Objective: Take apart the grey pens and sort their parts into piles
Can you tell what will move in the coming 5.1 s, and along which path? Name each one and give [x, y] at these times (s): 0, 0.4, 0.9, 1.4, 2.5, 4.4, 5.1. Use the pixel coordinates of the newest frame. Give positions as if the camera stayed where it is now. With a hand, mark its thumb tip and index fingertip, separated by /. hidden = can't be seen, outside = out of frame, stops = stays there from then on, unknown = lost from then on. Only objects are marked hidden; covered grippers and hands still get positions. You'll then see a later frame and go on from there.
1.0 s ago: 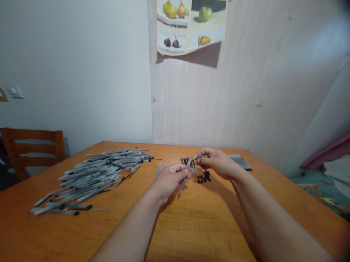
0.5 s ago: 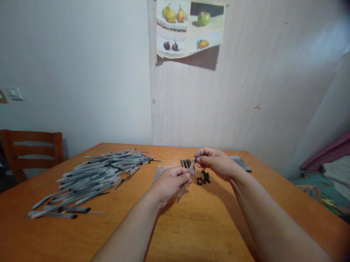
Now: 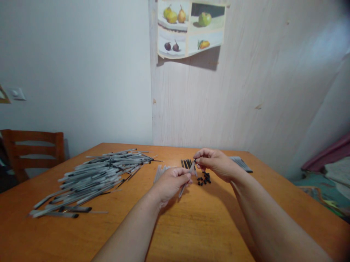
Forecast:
right hand: [197, 162]/[196, 160] [197, 163]/[196, 161] [196, 164]/[195, 162] [196, 160]/[195, 163] [192, 161]/[200, 167] unknown

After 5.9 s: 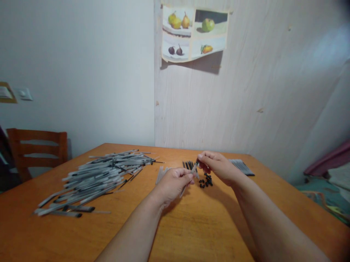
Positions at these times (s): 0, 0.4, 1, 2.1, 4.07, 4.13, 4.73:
grey pen: [189, 180] [189, 181] [185, 174] [188, 181] [180, 172] stops
small black end plug: [197, 161] [197, 162] [194, 162] [193, 162] [179, 153] [179, 153] [176, 152]
left hand: [197, 176]/[196, 180] [198, 176]/[196, 179] [192, 175]/[193, 177] [196, 175]/[195, 178] [184, 164]/[184, 168] [184, 164]/[184, 168] [182, 163]/[181, 165]

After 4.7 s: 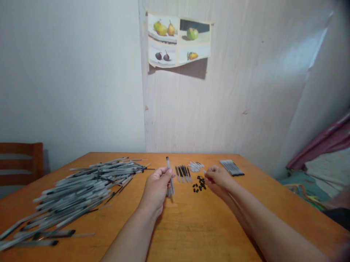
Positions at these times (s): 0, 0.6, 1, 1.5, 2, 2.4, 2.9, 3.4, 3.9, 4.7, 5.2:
grey pen: [170, 178] [164, 171] [166, 172] [170, 175] [171, 176] [172, 175] [173, 175] [174, 175] [173, 175] [186, 174] [188, 181]
small black end plug: [167, 158] [153, 158] [154, 159] [158, 161] [158, 163] [159, 164] [159, 165] [159, 165] [159, 162] hidden hidden
clear pen cap: [205, 172] [183, 185] [181, 190] [182, 190] [184, 187] [186, 185] [185, 184] [186, 184] [185, 184] hidden hidden
left hand: [173, 169]/[173, 172] [166, 165]/[164, 168] [168, 166]/[166, 170] [170, 169]/[169, 171] [173, 171]/[171, 172] [174, 171]/[172, 173] [175, 171]/[173, 174] [177, 170]/[174, 174] [175, 170]/[173, 172] [181, 178]/[183, 173] [182, 185]/[188, 181]
right hand: [204, 175]/[207, 177] [185, 191]/[186, 190] [183, 194]/[182, 193] [183, 193]/[182, 193] [184, 190]/[185, 191] [186, 187]/[186, 190] [187, 187]/[186, 189] [187, 186]/[185, 187] [187, 185]/[185, 187] [198, 173]/[198, 182] [195, 182]/[201, 190]

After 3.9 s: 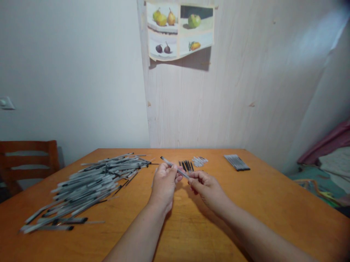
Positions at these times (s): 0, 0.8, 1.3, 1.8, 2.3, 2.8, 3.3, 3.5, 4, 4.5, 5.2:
grey pen: [176, 169] [188, 168] [191, 175] [207, 155] [226, 161] stops
clear pen cap: [188, 178] hidden hidden [197, 146] [220, 155] [223, 156] stops
left hand: [177, 164]/[175, 167] [183, 172]/[186, 167] [184, 179]/[191, 175] [184, 176]/[186, 164] [188, 180]/[190, 172] [189, 180]/[192, 173] [190, 181]/[192, 174] [190, 181]/[193, 173] [189, 181]/[193, 174] [186, 179]/[188, 172] [178, 172]/[178, 168]
right hand: [189, 179]/[187, 181] [200, 168]/[200, 176] [198, 176]/[203, 183] [215, 161]/[218, 169] [232, 167]/[231, 171] [235, 167]/[235, 170] [234, 167]/[235, 171] [234, 168]/[236, 171] [238, 167]/[238, 171] [236, 168]/[236, 173] [229, 166]/[228, 169]

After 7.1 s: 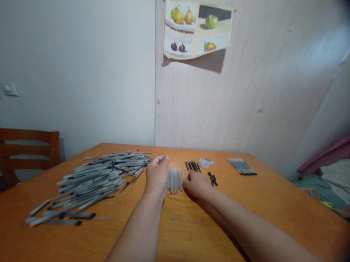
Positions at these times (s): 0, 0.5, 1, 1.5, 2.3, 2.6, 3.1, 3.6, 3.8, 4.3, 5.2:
translucent grey pen barrel: [183, 178] [187, 176] [184, 175] [189, 167] [192, 162] [180, 171] [178, 168] [175, 164] [174, 165] [174, 164] [186, 168]
thin black ink refill: hidden hidden hidden hidden hidden hidden hidden hidden hidden [197, 167] [210, 163]
left hand: [169, 157]/[169, 157] [173, 159]/[173, 158] [179, 162]/[178, 162] [186, 169]/[186, 164] [187, 167]/[189, 167] [180, 164]/[182, 163] [178, 162]/[180, 163] [178, 161]/[180, 162] [178, 161]/[179, 161] [177, 161]/[179, 161] [193, 167]/[194, 170]
right hand: [187, 180]/[189, 181] [188, 182]/[190, 183] [190, 183]/[192, 184] [195, 174]/[197, 175] [204, 157]/[205, 162] [207, 168]/[208, 171] [200, 172]/[200, 173] [197, 173]/[198, 174] [197, 173]/[198, 174] [198, 171]/[199, 173] [219, 164]/[218, 163]

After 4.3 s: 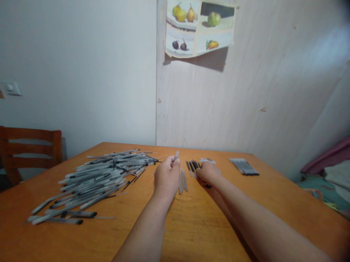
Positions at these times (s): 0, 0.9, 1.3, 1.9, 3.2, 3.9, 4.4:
translucent grey pen barrel: [175, 164] [188, 168] [196, 175] [199, 179] [201, 182] [199, 191] [196, 187]
thin black ink refill: [199, 167] [211, 163] [227, 160] [224, 167] [210, 178] [201, 189] [196, 187]
left hand: [179, 160]/[180, 161] [194, 167]/[196, 170] [205, 177]/[205, 178] [207, 185]/[208, 183] [214, 186]/[212, 189] [212, 182]/[209, 188] [207, 177]/[205, 180]
right hand: [199, 171]/[200, 173] [221, 164]/[219, 163] [245, 154]/[240, 156] [243, 155]/[235, 157] [214, 168]/[214, 172] [211, 175]/[207, 180] [222, 168]/[216, 168]

